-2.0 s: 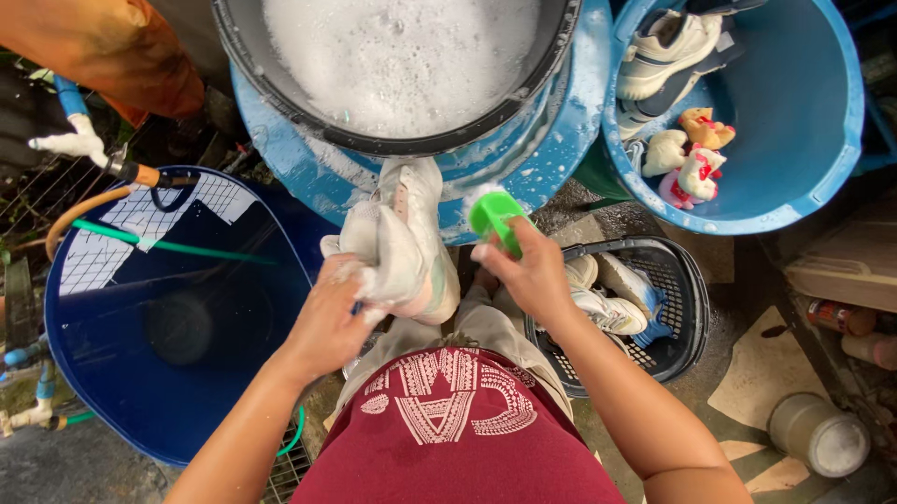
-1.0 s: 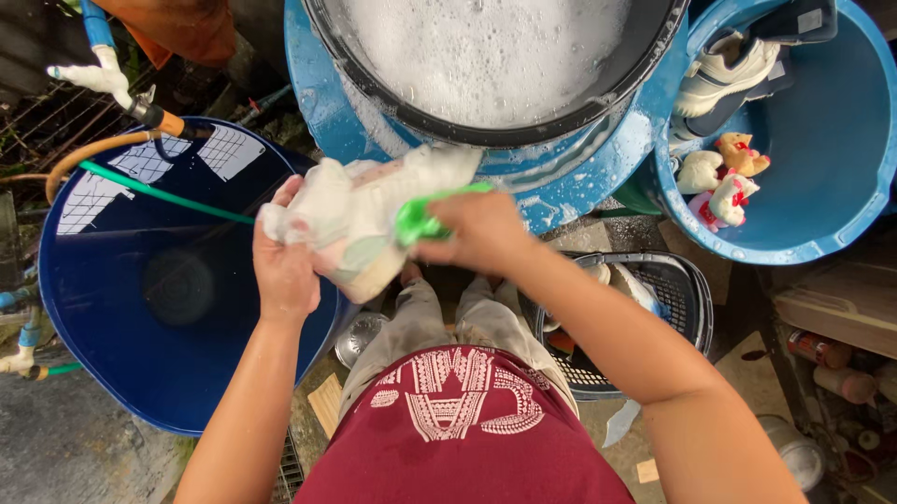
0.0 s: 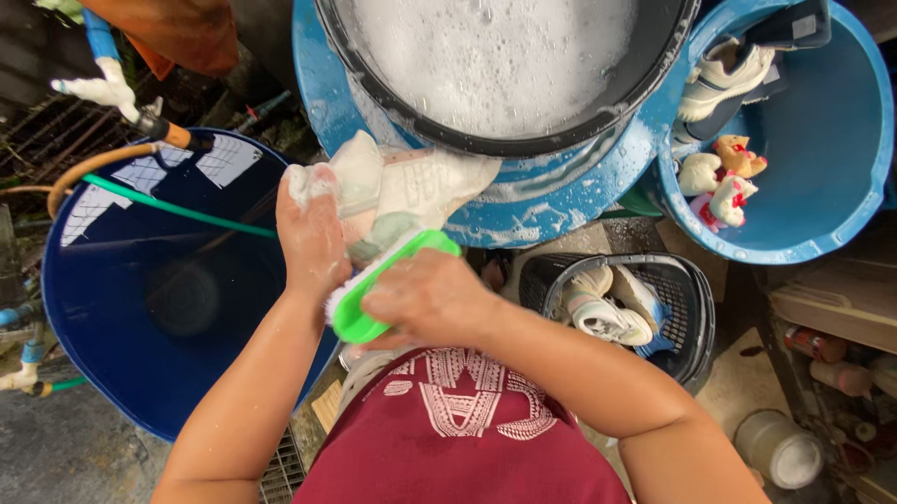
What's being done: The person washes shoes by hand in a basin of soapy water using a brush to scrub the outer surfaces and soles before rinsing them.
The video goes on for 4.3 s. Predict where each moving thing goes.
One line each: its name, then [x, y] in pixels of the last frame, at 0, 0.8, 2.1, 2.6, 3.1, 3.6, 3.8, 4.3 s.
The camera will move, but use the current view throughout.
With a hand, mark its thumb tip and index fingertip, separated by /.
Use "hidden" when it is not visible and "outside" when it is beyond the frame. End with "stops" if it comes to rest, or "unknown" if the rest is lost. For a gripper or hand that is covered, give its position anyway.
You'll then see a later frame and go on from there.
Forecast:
white sneaker with pink trim: [398, 193] [424, 197] [501, 190] [531, 192] [549, 188] [543, 200] [537, 204] [502, 203]
green scrub brush: [388, 284] [429, 228] [514, 189] [586, 158] [694, 132] [548, 52] [497, 81] [545, 172]
left hand: [325, 174]/[321, 176] [341, 182]/[339, 191] [455, 245]/[458, 221] [477, 244]/[496, 228] [503, 263]/[498, 226] [496, 223]/[495, 194] [491, 213]/[483, 187] [477, 182]/[481, 184]
right hand: [381, 336]/[408, 296] [424, 246]/[436, 210] [493, 206]/[532, 175] [551, 185]/[589, 157] [679, 125]/[709, 111] [546, 74]/[537, 61] [521, 96]/[504, 68] [534, 195]/[528, 159]

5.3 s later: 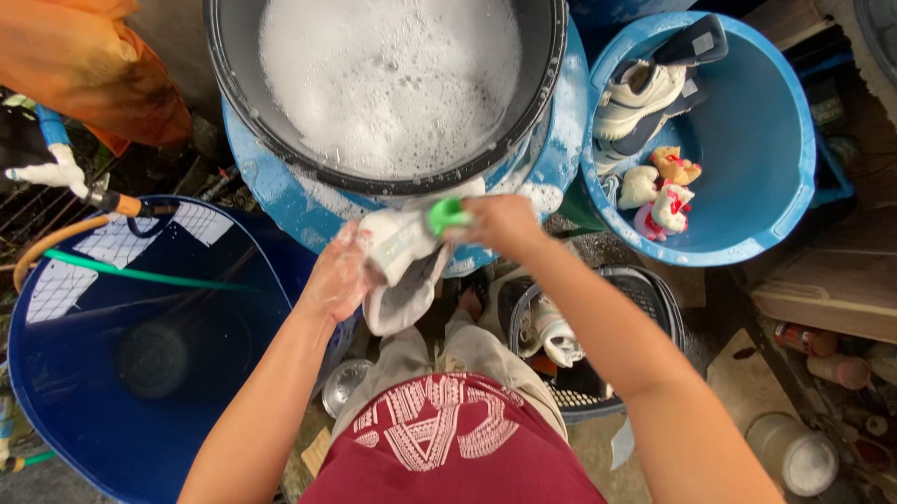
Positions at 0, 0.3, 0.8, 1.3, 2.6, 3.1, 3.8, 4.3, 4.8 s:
white sneaker with pink trim: [409, 252] [419, 268] [421, 239] [421, 236] [435, 230] [452, 229] [446, 233] [457, 243] [455, 246]
green scrub brush: [448, 216] [450, 225] [457, 240] [454, 266] [439, 244] [440, 229] [443, 201] [524, 219] [565, 207]
left hand: [365, 226]/[380, 218] [420, 231]/[414, 228] [441, 249]/[461, 253] [379, 244]/[406, 232] [424, 276]/[434, 253] [434, 283]/[442, 266] [437, 254]/[453, 240] [470, 234]/[487, 214] [490, 206]/[475, 193]
right hand: [436, 241]/[451, 214] [424, 274]/[458, 221] [456, 274]/[468, 236] [441, 268]/[447, 254] [439, 249]/[446, 234] [450, 249]/[456, 230] [447, 231]/[453, 216] [489, 247]/[518, 220] [554, 205]/[563, 206]

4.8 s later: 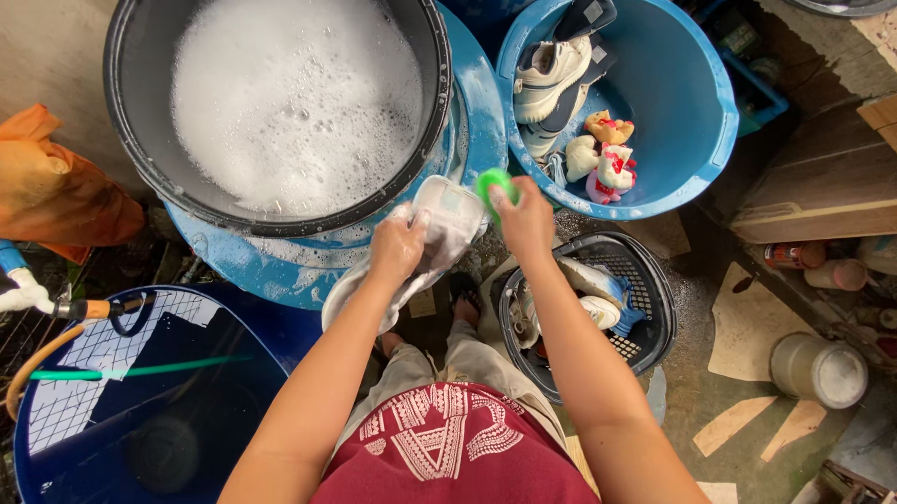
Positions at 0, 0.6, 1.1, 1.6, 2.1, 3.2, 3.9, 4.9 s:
white sneaker with pink trim: [406, 259] [386, 276] [372, 280] [370, 279] [373, 276] [387, 273] [392, 280] [407, 294]
green scrub brush: [495, 192] [443, 208] [398, 220] [387, 229] [396, 239] [422, 212] [477, 205] [417, 250]
left hand: [427, 212]/[412, 203] [421, 244]/[421, 218] [401, 235]/[403, 218] [396, 235]/[398, 219] [415, 245]/[414, 226] [389, 234]/[399, 225] [423, 231]/[423, 228] [412, 238]/[420, 231]
right hand: [482, 193]/[494, 192] [435, 234]/[449, 222] [402, 242]/[412, 215] [384, 255]/[410, 237] [402, 263]/[411, 234] [409, 237]/[430, 219] [458, 225]/[476, 215] [418, 266]/[429, 248]

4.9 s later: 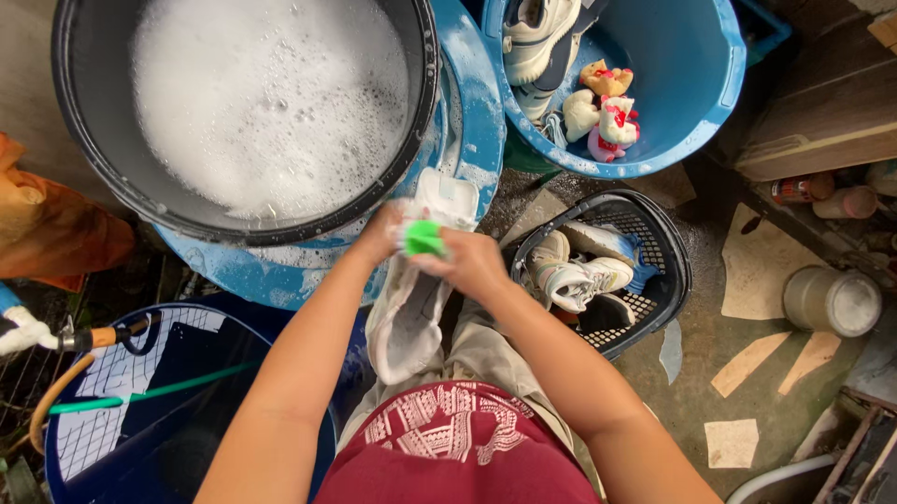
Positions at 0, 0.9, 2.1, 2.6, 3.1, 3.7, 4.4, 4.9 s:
white sneaker with pink trim: [418, 280] [424, 281] [432, 284] [437, 274] [461, 185] [250, 135] [235, 110] [226, 104]
green scrub brush: [423, 239] [430, 224] [432, 231] [522, 221] [518, 163] [334, 100] [269, 84] [297, 93]
grey shoe insole: hidden hidden hidden hidden [462, 252] [258, 187] [248, 153] [273, 137]
left hand: [417, 222]/[424, 215] [408, 263]/[409, 257] [416, 260]/[417, 260] [418, 254]/[418, 254] [426, 183]/[414, 184] [212, 230]/[180, 182] [219, 168]/[199, 156] [208, 166]/[184, 159]
right hand: [426, 257]/[435, 235] [423, 238]/[450, 218] [429, 234]/[455, 217] [504, 223]/[517, 214] [481, 210]/[492, 163] [278, 105]/[289, 84] [253, 101]/[252, 83] [262, 137]/[271, 109]

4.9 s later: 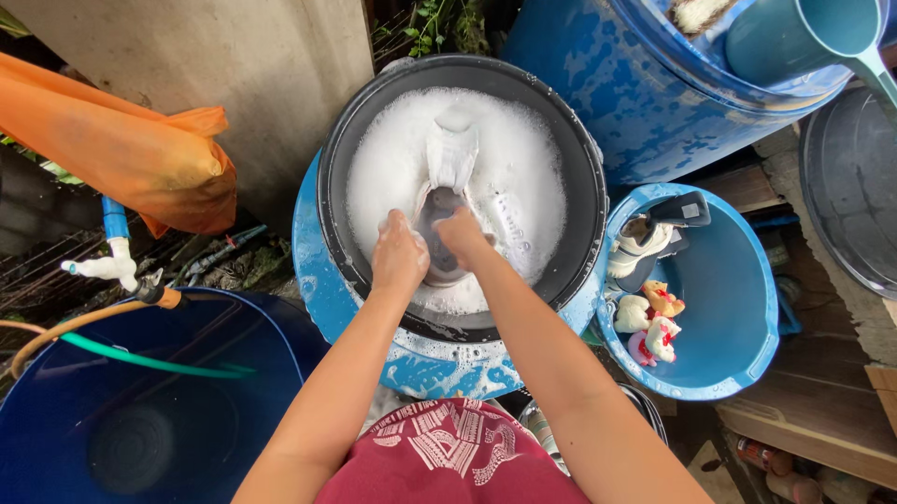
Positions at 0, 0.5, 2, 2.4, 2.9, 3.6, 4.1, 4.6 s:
white sneaker with pink trim: [448, 203] [449, 221] [476, 209] stops
green scrub brush: [510, 227] [510, 227] [510, 227] [510, 227] [498, 249] [488, 216] [686, 326] [546, 343]
grey shoe insole: [442, 231] [449, 237] [445, 277] [440, 264] [418, 264] [423, 261] [627, 357] [509, 342]
left hand: [414, 237]/[401, 223] [418, 242]/[405, 224] [436, 280]/[438, 245] [394, 292]/[394, 261] [363, 296]/[349, 270] [383, 250]/[385, 250] [627, 349]/[629, 335] [462, 344]/[454, 338]
right hand: [438, 228]/[451, 211] [441, 228]/[446, 233] [495, 222]/[502, 208] [511, 235]/[516, 215] [490, 239]/[502, 227] [469, 219]/[486, 202] [668, 309]/[671, 306] [521, 355]/[546, 333]

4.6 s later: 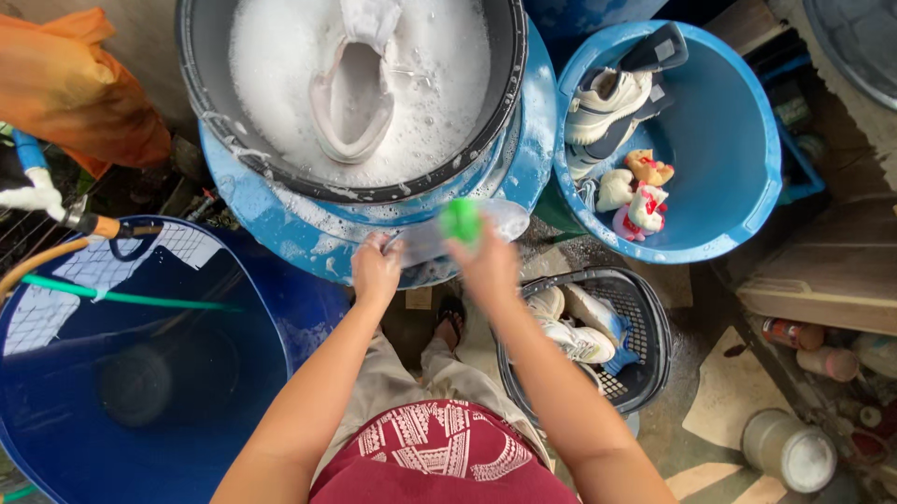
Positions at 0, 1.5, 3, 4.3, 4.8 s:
green scrub brush: [461, 223] [519, 201] [406, 246] [486, 196] [511, 184]
left hand: [398, 243]/[392, 238] [382, 255]/[379, 241] stops
right hand: [454, 243]/[483, 215] [492, 210]/[518, 205] [413, 259]/[436, 231] [465, 220]/[490, 203] [477, 201]/[504, 188]

